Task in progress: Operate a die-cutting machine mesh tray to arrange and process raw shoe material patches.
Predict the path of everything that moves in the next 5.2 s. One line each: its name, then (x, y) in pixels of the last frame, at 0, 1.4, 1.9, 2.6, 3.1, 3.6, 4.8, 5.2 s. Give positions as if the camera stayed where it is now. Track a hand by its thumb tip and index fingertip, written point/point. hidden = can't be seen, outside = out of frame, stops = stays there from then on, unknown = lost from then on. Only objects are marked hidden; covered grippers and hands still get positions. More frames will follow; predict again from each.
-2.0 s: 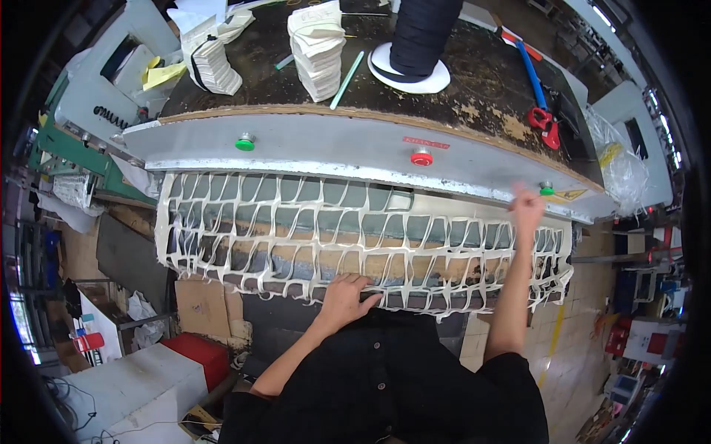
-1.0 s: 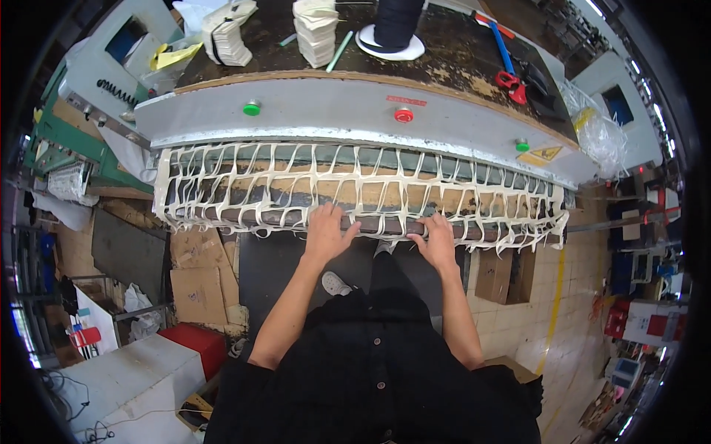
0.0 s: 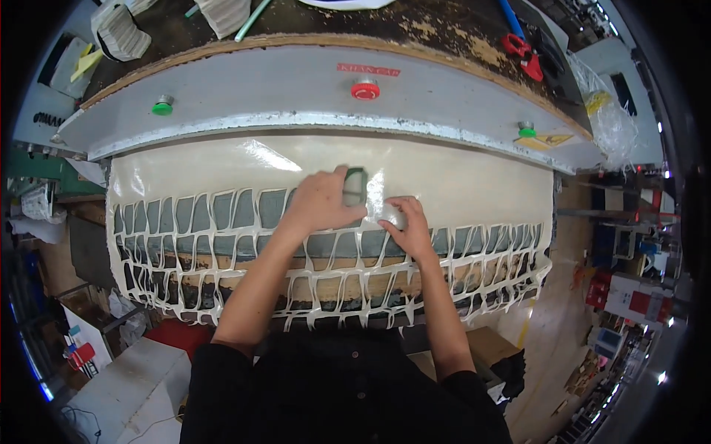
sliding tray with cream cut-out mesh sheet: (333, 242) (324, 212) (333, 208) (334, 188) (339, 239) stops
green metal cutting die: (354, 186) (378, 159) hidden hidden (389, 182) (377, 197) (383, 212) (388, 212)
left hand: (361, 210)/(347, 178) (350, 233)/(346, 203) (328, 247)/(318, 238) (323, 234)/(303, 231) (398, 203)/(378, 175) (383, 215)/(367, 184) (362, 235)/(360, 223) (369, 237)/(367, 227)
right hand: (382, 221)/(389, 200) (475, 151)/(478, 167) (403, 250)/(410, 236) (379, 244)/(393, 227) (407, 217)/(415, 204) (387, 229)/(397, 209) (381, 232)/(388, 209) (387, 233)/(393, 211)

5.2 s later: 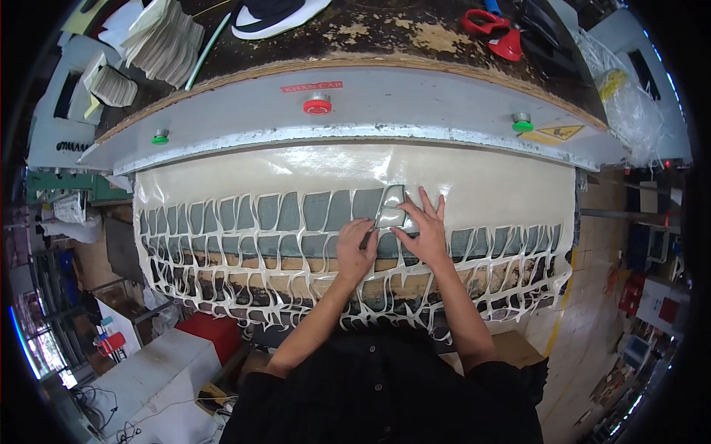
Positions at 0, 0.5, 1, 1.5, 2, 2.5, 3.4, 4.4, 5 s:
sliding tray with cream cut-out mesh sheet: (353, 242) (351, 219) (351, 203) (361, 179) (359, 229) (359, 229) (359, 229) (359, 229) (359, 214)
green metal cutting die: (391, 208) (395, 170) (395, 170) (395, 170) (395, 170) (405, 188) (401, 218) (417, 187) (423, 157)
stack of cream cut patches: hidden hidden hidden hidden hidden hidden (307, 229) (278, 206) (278, 206)
left hand: (375, 232)/(372, 222) (364, 230)/(358, 215) (338, 242)/(330, 234) (343, 226)/(325, 217) (363, 230)/(349, 198) (371, 241)/(359, 204) (295, 203)/(281, 200) (404, 241)/(400, 202) (376, 230)/(370, 203)
right hand: (393, 229)/(398, 207) (449, 164)/(456, 170) (405, 248)/(412, 231) (396, 230)/(403, 213) (397, 211)/(419, 187) (396, 195)/(413, 165) (398, 207)/(392, 206) (408, 213)/(411, 206) (458, 144)/(465, 158)

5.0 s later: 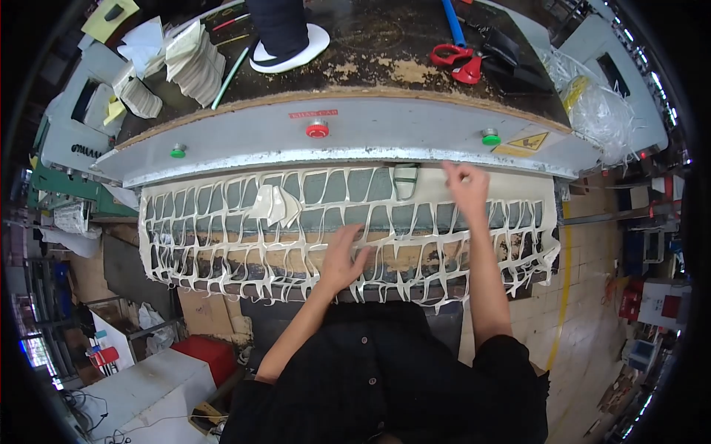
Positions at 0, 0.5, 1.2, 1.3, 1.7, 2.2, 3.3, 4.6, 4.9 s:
sliding tray with cream cut-out mesh sheet: (350, 231) (353, 225) (355, 216) (354, 222) (364, 245) (364, 245) (364, 245) (349, 220) (356, 216)
green metal cutting die: (404, 181) (404, 181) (404, 181) (404, 181) (410, 195) (404, 203) (415, 208) (411, 166) (415, 173)
left hand: (367, 248)/(361, 222) (337, 261)/(330, 249) (334, 264)/(321, 254) (333, 273)/(321, 266) (411, 216)/(393, 190) (400, 224)/(384, 199) (401, 231)/(397, 217) (351, 246)/(347, 235) (336, 259)/(331, 252)
right hand: (439, 163)/(447, 177) (396, 271)/(403, 259) (391, 269)/(396, 250) (397, 277)/(401, 259) (425, 215)/(427, 205) (416, 228)/(424, 212) (412, 229)/(419, 205) (434, 172)/(436, 176) (390, 273)/(400, 253)

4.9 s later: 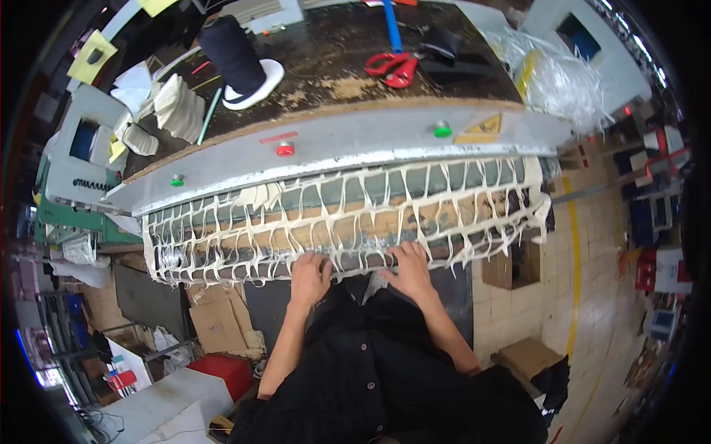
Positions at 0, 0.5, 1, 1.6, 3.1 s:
sliding tray with cream cut-out mesh sheet: (347, 222) (347, 213) (356, 247) stops
green metal cutting die: (391, 174) (397, 182) (403, 191) (391, 201) (428, 200)
left hand: (330, 263)/(325, 257) (328, 257)/(318, 256) (411, 207)/(385, 184) (391, 212)/(372, 192) (430, 242)/(418, 214)
right hand: (383, 271)/(390, 251) (377, 260)/(384, 244) (426, 198)/(429, 189) (418, 211)/(421, 203) (427, 220)/(428, 195)

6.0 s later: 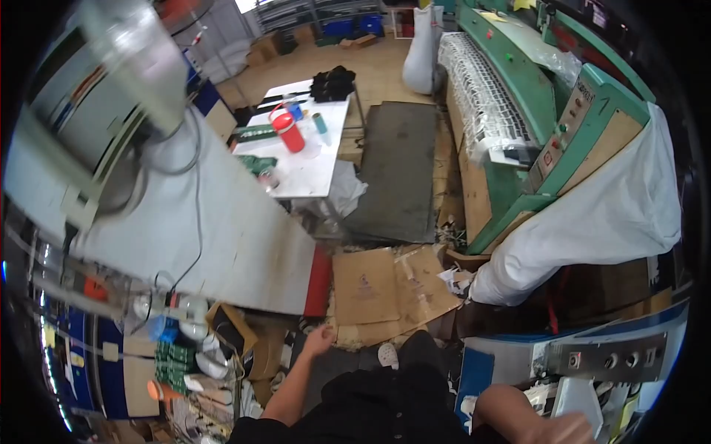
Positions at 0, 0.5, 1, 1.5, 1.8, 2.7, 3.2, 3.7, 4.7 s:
left hand: (334, 336)/(331, 329) (340, 326)/(337, 329) (359, 240)/(358, 247) (349, 183)/(345, 186) (346, 175)/(343, 179) (378, 138)/(379, 143) (386, 136)/(386, 138) (404, 148)/(406, 149) (384, 99)/(385, 101)

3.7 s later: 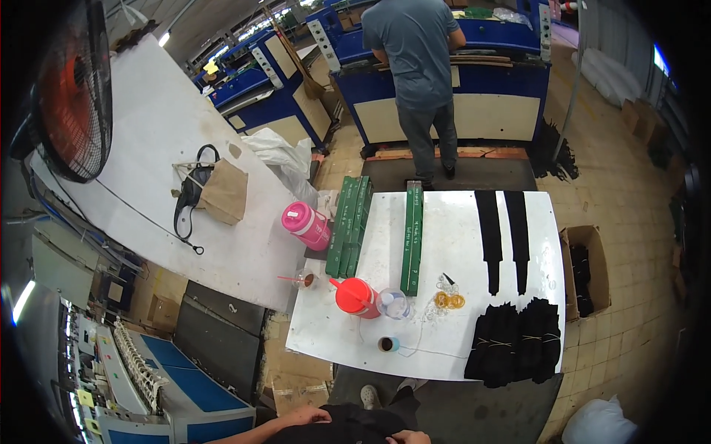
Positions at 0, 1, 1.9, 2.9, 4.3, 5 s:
left hand: (325, 424)/(330, 424) (365, 432)/(364, 433) (362, 429)/(365, 423) outside (425, 411)/(414, 419) (357, 442)/(361, 434)
right hand: (388, 439)/(391, 437) (414, 425)/(419, 428) (381, 412)/(378, 409) (391, 431)/(389, 429) (435, 407)/(438, 418) outside/(447, 434)

